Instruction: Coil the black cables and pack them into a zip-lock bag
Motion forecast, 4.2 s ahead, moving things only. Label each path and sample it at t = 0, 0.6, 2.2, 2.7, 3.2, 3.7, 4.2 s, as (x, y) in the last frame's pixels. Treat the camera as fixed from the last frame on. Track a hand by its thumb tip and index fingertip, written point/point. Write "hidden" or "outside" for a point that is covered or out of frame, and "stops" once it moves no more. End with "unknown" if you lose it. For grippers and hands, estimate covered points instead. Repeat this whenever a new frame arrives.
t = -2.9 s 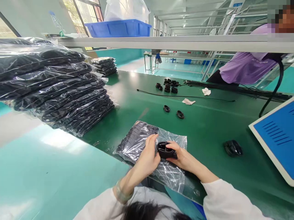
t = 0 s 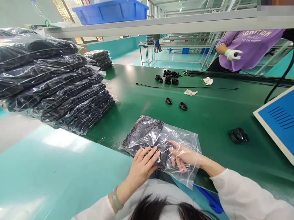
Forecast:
clear zip-lock bag of cables: (161, 148) (158, 146) (161, 128) stops
stack of coiled black cables: (164, 155) (166, 152) hidden hidden hidden (158, 136) (158, 136)
coiled black cable: (169, 101) (169, 101) (169, 101) (169, 101) (169, 101) (168, 103) (176, 130)
coiled black cable: hidden hidden hidden hidden (173, 82) (186, 116) (198, 116)
coiled black cable: hidden hidden hidden hidden (174, 82) (187, 112) (210, 108)
coiled black cable: hidden hidden hidden hidden (172, 82) (182, 104) (182, 104)
left hand: (156, 164)/(160, 153) (177, 164)/(173, 142) unknown
right hand: (168, 147)/(165, 141) (174, 156)/(168, 144) (167, 83)/(168, 80) (169, 84)/(169, 83) (177, 83)/(175, 82) (186, 120)/(180, 119) (186, 128)/(181, 128)

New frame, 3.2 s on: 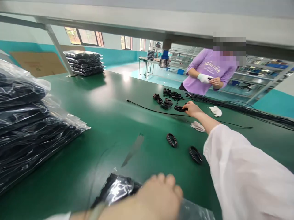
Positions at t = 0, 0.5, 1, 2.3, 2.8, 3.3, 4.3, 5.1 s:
coiled black cable: (172, 140) (179, 151) outside hidden hidden hidden hidden hidden
coiled black cable: (180, 109) (214, 187) outside stops
coiled black cable: (182, 109) (217, 184) hidden hidden hidden hidden hidden hidden
coiled black cable: (178, 108) (200, 154) stops
left hand: (171, 197)/(175, 180) (199, 153)/(191, 152) unknown
right hand: (185, 111)/(182, 109) (214, 198)/(200, 188) unknown

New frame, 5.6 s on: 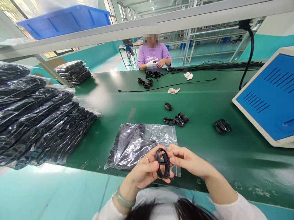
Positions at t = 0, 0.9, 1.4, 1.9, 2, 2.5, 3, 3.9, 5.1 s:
coiled black cable: (163, 163) (178, 153) hidden hidden hidden hidden (175, 155) stops
coiled black cable: (169, 121) (168, 123) (165, 145) (162, 158) (161, 158) (159, 164) (161, 158) (163, 157) (177, 151)
left hand: (158, 164)/(165, 151) (182, 160)/(177, 149) (168, 151)/(169, 138) (168, 166)/(166, 145) (168, 166)/(166, 146) (159, 172)/(166, 151) (172, 170)/(166, 142) (167, 167)/(163, 146) (175, 157)/(179, 145)
right hand: (169, 158)/(170, 167) (172, 122)/(171, 124) (170, 156)/(168, 156) (167, 157)/(165, 160) (168, 158)/(169, 164) (168, 157)/(168, 165) (172, 151)/(170, 148) (166, 167)/(165, 150) (184, 145)/(181, 137)

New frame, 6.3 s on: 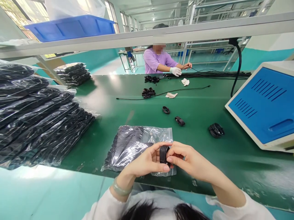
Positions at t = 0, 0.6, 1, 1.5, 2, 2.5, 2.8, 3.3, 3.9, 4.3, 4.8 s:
coiled black cable: (164, 155) (162, 159) (162, 157) (161, 161) (162, 166) (160, 161) (159, 166) (159, 168) (160, 161) (166, 164) (162, 160)
left hand: (169, 171)/(172, 145) (165, 169)/(167, 151) (169, 173)/(168, 151) (166, 174)/(166, 155) (164, 179)/(169, 160) (162, 172)/(166, 152) (160, 180)/(166, 158) (158, 183)/(166, 160) (170, 170)/(165, 158) (165, 172)/(168, 152) (172, 172)/(168, 153)
right hand: (168, 157)/(170, 163) (171, 153)/(170, 157) (169, 162)/(165, 164) (169, 161)/(173, 168) (171, 164)/(166, 165) (167, 162)/(164, 160) (169, 161)/(169, 170) (164, 156)/(163, 164) (167, 163)/(165, 154) (171, 158)/(165, 152) (170, 166)/(168, 169)

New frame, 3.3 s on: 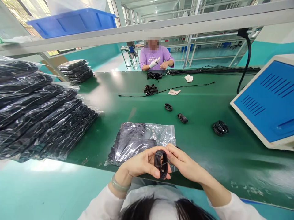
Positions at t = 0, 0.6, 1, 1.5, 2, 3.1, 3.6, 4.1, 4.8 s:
coiled black cable: (161, 164) (162, 157) (167, 160) (164, 156) (163, 160) (174, 148) hidden hidden hidden
coiled black cable: (184, 120) (184, 120) (184, 120) hidden hidden (186, 121) (165, 141) (162, 152) (159, 161)
coiled black cable: (181, 117) (181, 117) (181, 117) hidden hidden (182, 116) hidden hidden (171, 137)
left hand: (159, 178)/(168, 156) (171, 166)/(167, 155) (167, 168)/(170, 149) (173, 168)/(170, 150) (168, 173)/(169, 147) (178, 161)/(178, 143) (165, 146)/(167, 131) (168, 168)/(169, 143) (159, 171)/(168, 148)
right hand: (166, 152)/(165, 160) (168, 159)/(167, 151) (173, 154)/(166, 149) (172, 162)/(170, 165) (176, 154)/(172, 158) (184, 120)/(183, 120) (172, 152)/(169, 148) (167, 158)/(165, 158) (168, 160)/(166, 172)

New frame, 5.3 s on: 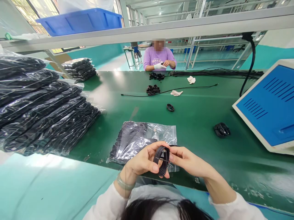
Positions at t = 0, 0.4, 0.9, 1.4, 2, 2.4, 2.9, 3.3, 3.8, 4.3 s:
coiled black cable: (161, 161) (161, 154) (171, 155) (174, 149) stops
coiled black cable: (170, 108) (170, 108) (170, 108) (170, 108) (165, 132) (162, 156) (160, 164) (161, 163) (166, 152) (175, 148)
left hand: (157, 173)/(167, 148) (164, 169)/(162, 141) (177, 169)/(171, 142) (157, 150)/(157, 135) (163, 139)/(159, 125) (168, 167)/(166, 146) (162, 173)/(165, 154) (166, 179)/(169, 150) (169, 160)/(165, 139) (175, 160)/(174, 140)
right hand: (167, 155)/(163, 163) (179, 146)/(176, 148) (170, 162)/(172, 149) (170, 123)/(170, 121) (169, 138)/(170, 142) (168, 154)/(165, 157) (168, 157)/(172, 165) (168, 156)/(167, 159) (174, 152)/(171, 141) (175, 140)/(174, 131)

